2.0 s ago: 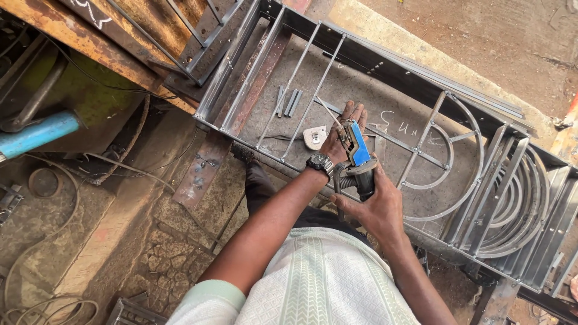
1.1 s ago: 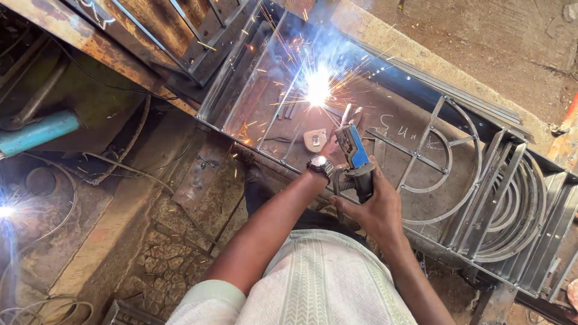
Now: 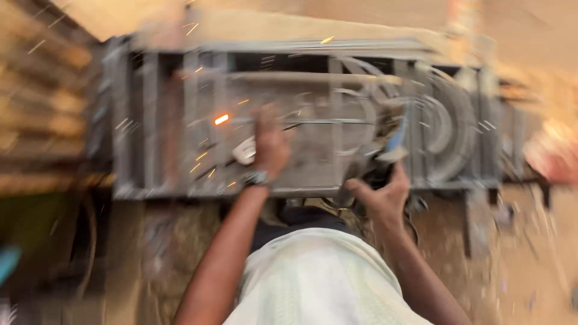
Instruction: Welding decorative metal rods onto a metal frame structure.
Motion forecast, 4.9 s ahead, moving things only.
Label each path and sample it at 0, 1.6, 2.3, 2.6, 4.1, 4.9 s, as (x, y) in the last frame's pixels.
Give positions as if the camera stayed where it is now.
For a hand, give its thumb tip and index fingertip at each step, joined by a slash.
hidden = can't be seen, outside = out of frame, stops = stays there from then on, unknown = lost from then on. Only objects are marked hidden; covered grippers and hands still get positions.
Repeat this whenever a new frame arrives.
straight flat steel bar: hidden (509, 151) (482, 166) (493, 156) (298, 155) (293, 153)
straight flat steel bar: hidden (529, 146) (502, 163) (526, 156) (427, 113) (427, 113)
right hand: (348, 184)/(372, 158) (500, 176)/(502, 178) (478, 187)/(472, 191) (484, 183)/(483, 189) (339, 166)/(345, 158) (374, 223)/(378, 220)

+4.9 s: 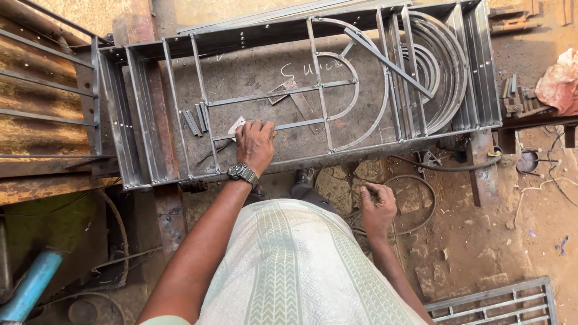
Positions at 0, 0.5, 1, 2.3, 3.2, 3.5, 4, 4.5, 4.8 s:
blue and black welding electrode holder: hidden hidden hidden (513, 183) (388, 175) (366, 170) (360, 167) (361, 166) (371, 165)
straight flat steel bar: (269, 129) (268, 131) (270, 132) (270, 125) (273, 113) stops
left hand: (274, 134)/(273, 129) (273, 134)/(273, 128) (275, 134)/(274, 129) (274, 129)/(274, 124) (277, 118)/(277, 115) stops
right hand: (363, 188)/(367, 184) (450, 165)/(455, 164) (511, 149)/(510, 161) (511, 192)/(537, 174) (353, 210)/(386, 190) (339, 207)/(373, 175) (337, 205)/(368, 169) (341, 206)/(370, 167) (347, 200)/(375, 171)

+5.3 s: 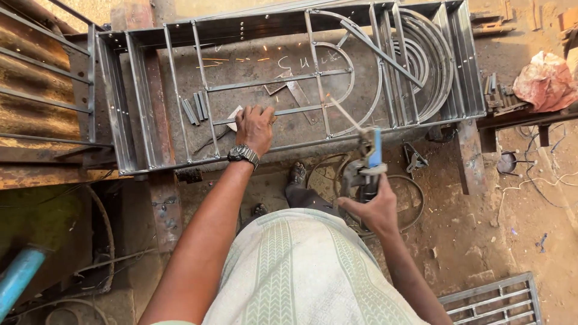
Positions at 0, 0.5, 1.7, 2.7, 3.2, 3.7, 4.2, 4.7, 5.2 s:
blue and black welding electrode holder: (370, 163) (360, 161) (362, 157) (508, 157) hidden hidden hidden hidden hidden
white tape measure: (234, 117) (234, 117) (234, 117) (234, 117) (234, 117) (234, 117) (224, 114) (226, 113) (271, 59)
straight flat steel bar: (268, 114) (268, 113) (270, 112) (256, 115) (262, 118) (265, 101) (258, 99) stops
left hand: (272, 120)/(273, 115) (273, 118)/(273, 114) (273, 119)/(274, 112) (263, 119)/(260, 112) (267, 120)/(263, 116) (270, 104)/(265, 100) (281, 108)/(271, 108) (283, 112)/(273, 113) (272, 106)/(261, 96)
right hand: (341, 199)/(368, 174) (333, 201)/(361, 169) (339, 195)/(362, 166) (498, 145)/(510, 150) (473, 125)/(479, 120) (233, 88)/(239, 85) (215, 114)/(222, 113) (215, 104)/(223, 104) (264, 67)/(271, 44)

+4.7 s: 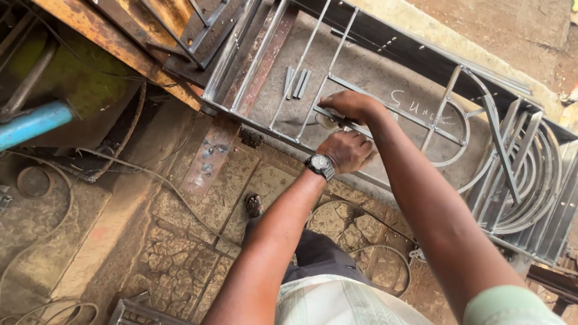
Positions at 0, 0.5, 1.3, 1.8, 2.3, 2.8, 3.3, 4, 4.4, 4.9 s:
white tape measure: (327, 119) (421, 113) (354, 265) (335, 266) (268, 191) (273, 186) (310, 244) (380, 251) (379, 247) (382, 245)
straight flat steel bar: (361, 129) (363, 132) (362, 134) (354, 132) (353, 133) (353, 137) (354, 138) (361, 141) stops
left hand: (376, 154)/(366, 147) (372, 143)/(370, 129) (370, 146)/(367, 131) (361, 139)/(360, 130) (361, 139)/(355, 130) (361, 143)/(351, 133) (363, 145)/(350, 135) (369, 149)/(359, 138) stops
right hand: (321, 104)/(324, 108) (404, 113)/(423, 98) (347, 258)/(347, 239) (327, 272)/(327, 256) (273, 225)/(274, 211) (272, 215)/(274, 204) (307, 251)/(304, 236) (375, 244)/(375, 231) (373, 239)/(373, 228) (374, 236)/(375, 227)

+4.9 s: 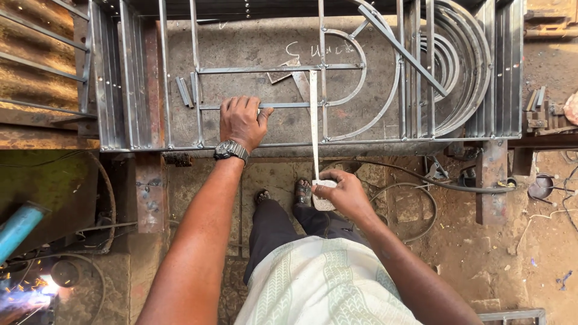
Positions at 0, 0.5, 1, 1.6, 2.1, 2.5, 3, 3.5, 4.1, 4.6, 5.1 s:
white tape measure: (323, 194) (318, 202) (274, 219) (196, 155) (198, 160) (197, 151) (198, 167) (283, 184) (332, 151) (330, 147) (316, 148)
straight flat steel bar: (260, 106) (256, 106) (250, 106) (244, 100) (245, 99) (245, 99) (247, 99) (253, 102) (255, 106) (253, 102) (253, 110)
left hand: (271, 109)/(258, 103) (268, 110)/(255, 107) (260, 109)/(247, 104) (272, 138)/(245, 91) (271, 128)/(247, 92) (269, 125)/(247, 91) (269, 125)/(248, 92) (278, 127)/(256, 94) (280, 130)/(259, 102) (271, 126)/(250, 104) (270, 132)/(249, 104)
right hand: (313, 189)/(317, 179) (312, 201)/(314, 189) (277, 227)/(276, 210) (207, 179)/(215, 179) (210, 181)/(217, 180) (211, 179)/(218, 177) (209, 184)/(213, 178) (286, 176)/(286, 174) (329, 151)/(343, 147) (324, 156)/(347, 140) (347, 177)/(362, 150)

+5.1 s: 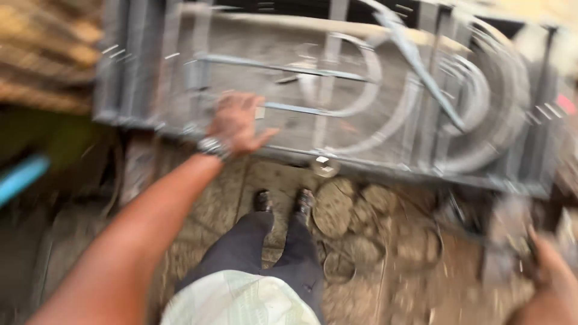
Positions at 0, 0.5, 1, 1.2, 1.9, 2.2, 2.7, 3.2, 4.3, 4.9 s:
blue and black welding electrode holder: hidden hidden (436, 233) (344, 159) (222, 116) (223, 115) (213, 118) (211, 116) (213, 130) (354, 177)
straight flat steel bar: (260, 105) (257, 96) (260, 87) (259, 90) (269, 83) (263, 85) (269, 84) (267, 81) (285, 83) (268, 88)
left hand: (273, 131)/(258, 98) (271, 123)/(257, 88) (276, 116)/(263, 81) (275, 116)/(262, 82) (268, 108)/(271, 75) (262, 114)/(266, 81) (265, 104)/(268, 77) (268, 97)/(271, 80) (277, 96)/(274, 77) (286, 116)/(274, 80)

